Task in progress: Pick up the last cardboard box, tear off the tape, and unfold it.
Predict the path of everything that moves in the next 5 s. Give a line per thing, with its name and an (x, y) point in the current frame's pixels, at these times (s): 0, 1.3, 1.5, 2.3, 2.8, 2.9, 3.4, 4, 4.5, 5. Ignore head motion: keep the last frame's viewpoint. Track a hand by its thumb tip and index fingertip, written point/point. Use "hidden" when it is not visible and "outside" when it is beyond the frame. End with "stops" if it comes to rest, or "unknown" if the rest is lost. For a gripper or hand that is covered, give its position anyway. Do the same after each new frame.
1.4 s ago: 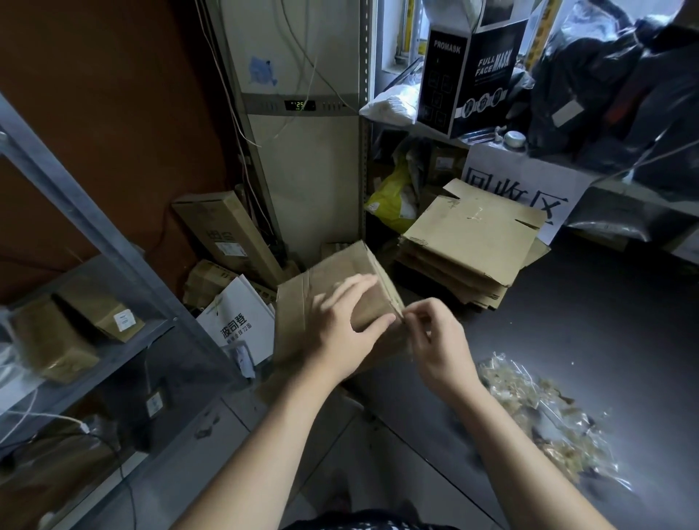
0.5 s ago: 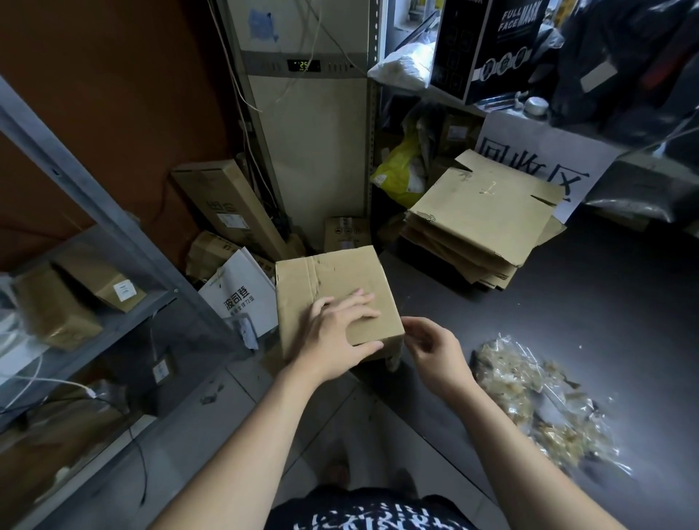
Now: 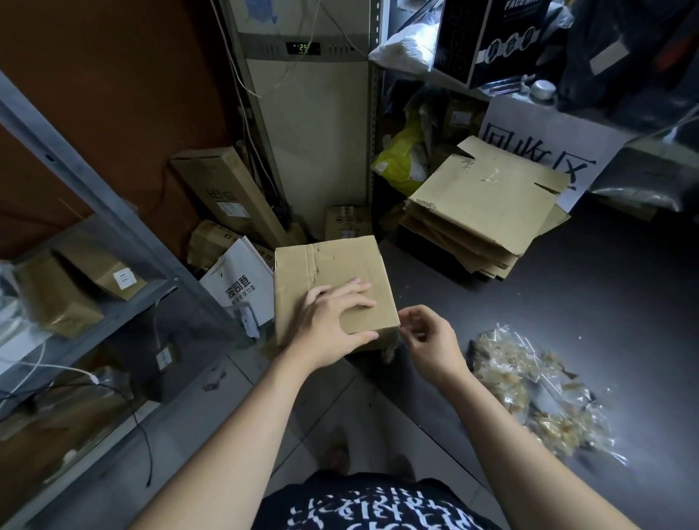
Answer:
small brown cardboard box: (333, 293) (335, 290) (337, 290) (337, 289) (339, 289) (339, 288) (339, 288) (350, 284) stops
left hand: (376, 331)/(373, 302) (380, 326)/(377, 300) (380, 326)/(378, 301) (381, 327)/(379, 301) (382, 324)/(381, 298) (383, 323)/(382, 298) (382, 325)/(381, 298) (389, 323)/(390, 295) (392, 324)/(393, 294) (392, 328)/(395, 297)
right hand: (406, 331)/(398, 324) (408, 319)/(402, 313) (409, 319)/(399, 317) (407, 316)/(404, 323) (409, 314)/(409, 316) (409, 309)/(410, 310) (409, 307)/(397, 304) (419, 303)/(412, 301) (418, 290)/(411, 290) (420, 299)/(414, 299)

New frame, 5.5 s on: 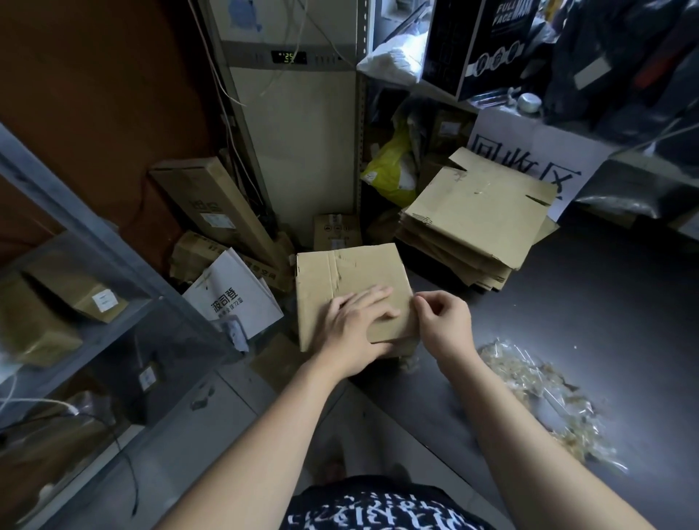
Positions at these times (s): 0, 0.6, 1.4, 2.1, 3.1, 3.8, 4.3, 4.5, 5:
small brown cardboard box: (354, 302) (358, 300) (356, 295) (353, 283) (353, 286) (351, 285) (354, 288) (354, 285) (382, 281)
crumpled piece of clear tape: hidden hidden (411, 269) (426, 312) (427, 304) (410, 300) (417, 322) (421, 316) (442, 265)
left hand: (395, 342)/(397, 313) (401, 344)/(400, 316) (402, 335)/(399, 286) (396, 316)/(389, 267) (394, 319)/(392, 270) (394, 319)/(390, 271) (398, 320)/(392, 272) (399, 315)/(391, 269) (427, 257)/(424, 254)
right hand: (418, 297)/(412, 300) (422, 302)/(414, 303) (411, 275)/(410, 282) (422, 319)/(440, 339) (433, 310)/(435, 312) (413, 301)/(413, 298) (428, 323)/(424, 324) (430, 318)/(427, 318) (448, 271)/(445, 269)

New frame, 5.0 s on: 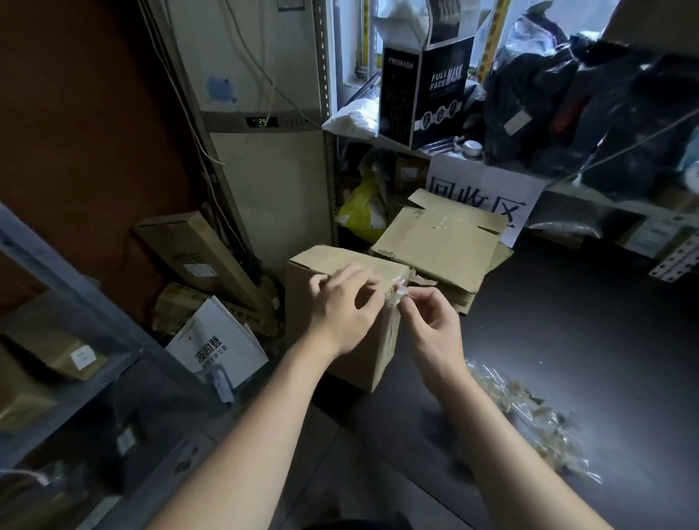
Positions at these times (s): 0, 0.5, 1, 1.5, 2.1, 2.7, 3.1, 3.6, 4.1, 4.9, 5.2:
small brown cardboard box: (345, 311) (343, 327) (344, 334) (344, 337) (329, 326) (363, 331) (371, 333) (377, 330) (376, 326) (379, 324) (382, 324)
crumpled piece of clear tape: (398, 293) (413, 317) (416, 330) (413, 335) (437, 354) (474, 388) hidden hidden hidden hidden hidden
left hand: (381, 286)/(381, 284) (399, 313)/(384, 284) (401, 339)/(387, 304) (404, 343)/(391, 304) (383, 331)/(371, 290) (403, 357)/(403, 318) (408, 356)/(408, 325) (408, 356)/(402, 320) (400, 354)/(400, 324) (404, 320)/(413, 312) (403, 316)/(409, 317)
right hand: (403, 297)/(401, 296) (424, 323)/(419, 324) (429, 330)/(428, 330) (414, 339)/(423, 341) (449, 353)/(439, 351) (470, 398)/(467, 388) (452, 399)/(466, 395) (426, 344)/(430, 320) (413, 332)/(418, 306) (400, 336)/(417, 303) (396, 350)/(416, 308)

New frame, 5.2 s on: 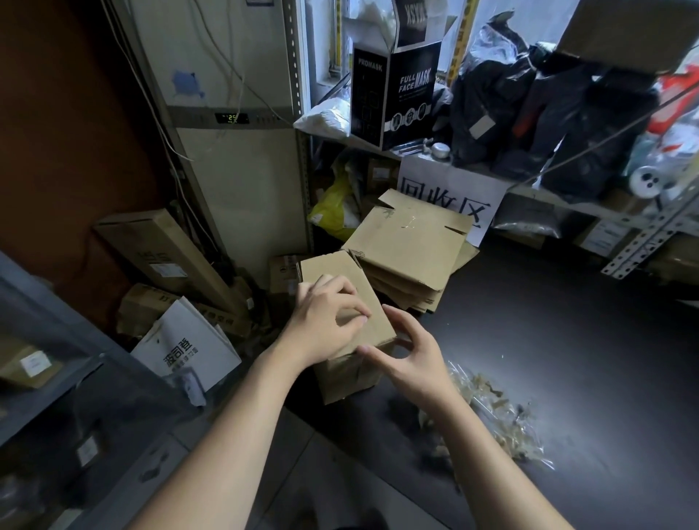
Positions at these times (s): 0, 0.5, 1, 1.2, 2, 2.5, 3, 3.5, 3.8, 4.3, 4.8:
small brown cardboard box: (345, 322) (337, 319) (332, 316) (333, 315) (331, 316) (331, 317) (347, 308) (343, 297) (346, 280) (329, 288) (304, 325)
left hand: (366, 315)/(372, 316) (360, 310)/(363, 310) (357, 303)/(354, 307) (355, 301)/(356, 304) (354, 301)/(353, 305) (353, 300)/(350, 307) (334, 324)/(318, 278) (309, 299)/(306, 285) (322, 306)/(303, 266) (329, 289)/(305, 239) (356, 323)/(344, 280)
right hand: (358, 348)/(380, 307) (356, 340)/(375, 297) (354, 341)/(372, 298) (355, 337)/(372, 295) (352, 341)/(372, 298) (350, 340)/(373, 298) (379, 294)/(398, 283) (343, 331)/(391, 276) (354, 312)/(395, 271) (346, 312)/(369, 278) (366, 310)/(373, 346)

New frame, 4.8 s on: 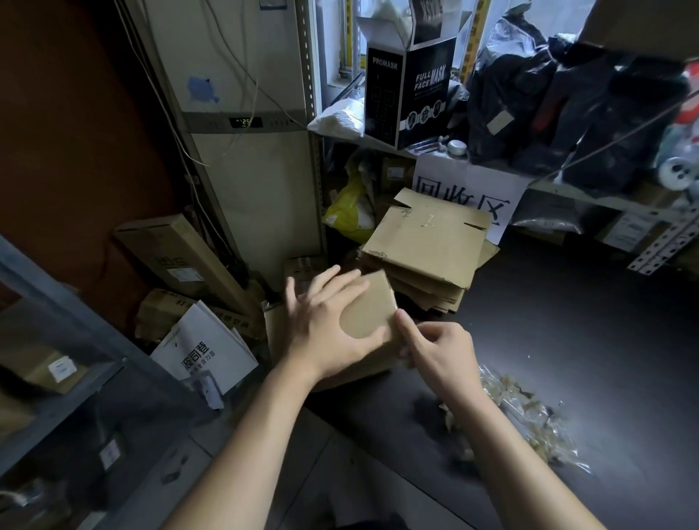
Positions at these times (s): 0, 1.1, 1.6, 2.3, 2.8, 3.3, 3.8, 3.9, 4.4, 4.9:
small brown cardboard box: (333, 327) (343, 338) (346, 338) (350, 339) (352, 342) (353, 343) (351, 343) (351, 343) (350, 341) (352, 337)
strip of clear packing tape: hidden hidden (396, 314) (396, 314) (410, 323) (401, 316) (397, 320) (394, 320) (403, 314) (424, 343)
left hand: (386, 324)/(371, 280) (388, 329)/(371, 283) (398, 337)/(377, 286) (401, 346)/(380, 285) (406, 344)/(381, 284) (404, 347)/(387, 287) (399, 347)/(384, 289) (399, 346)/(385, 289) (399, 345)/(380, 284) (406, 347)/(384, 274)
right hand: (395, 310)/(403, 347) (405, 302)/(399, 300) (409, 316)/(403, 310) (414, 321)/(408, 317) (426, 334)/(417, 332) (409, 313)/(402, 303) (397, 317)/(398, 319) (394, 318)/(397, 319) (408, 309)/(407, 318) (433, 339)/(434, 340)

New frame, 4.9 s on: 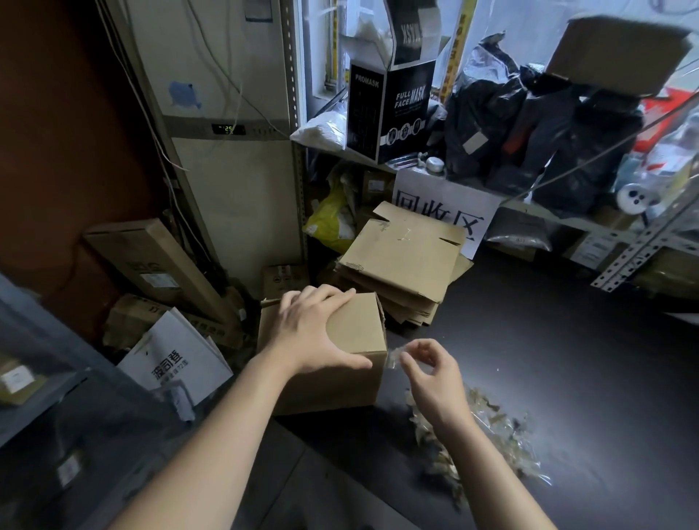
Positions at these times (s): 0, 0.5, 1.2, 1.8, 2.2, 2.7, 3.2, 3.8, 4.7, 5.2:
small brown cardboard box: (322, 350) (337, 325) (351, 318) (339, 348) (339, 349) (341, 351) (343, 353) (345, 351) (340, 349) (336, 353)
strip of clear packing tape: (394, 356) (405, 316) (396, 299) (370, 325) (378, 321) (380, 326) (377, 331) (377, 336) (371, 341) (373, 330)
left hand: (375, 361)/(357, 288) (373, 346)/(359, 270) (342, 338)/(311, 286) (372, 329)/(374, 323) (374, 326)/(367, 332) (375, 330)/(371, 336) (375, 340)/(369, 340) (372, 324)/(375, 326) (370, 325)/(370, 316) (363, 342)/(361, 303)
right hand: (403, 353)/(404, 353) (405, 326)/(397, 323) (408, 313)/(397, 295) (382, 329)/(375, 318) (384, 330)/(387, 324) (385, 331)/(397, 325) (385, 340)/(393, 335) (386, 339)/(392, 324) (383, 343)/(392, 327) (384, 323)/(388, 326)

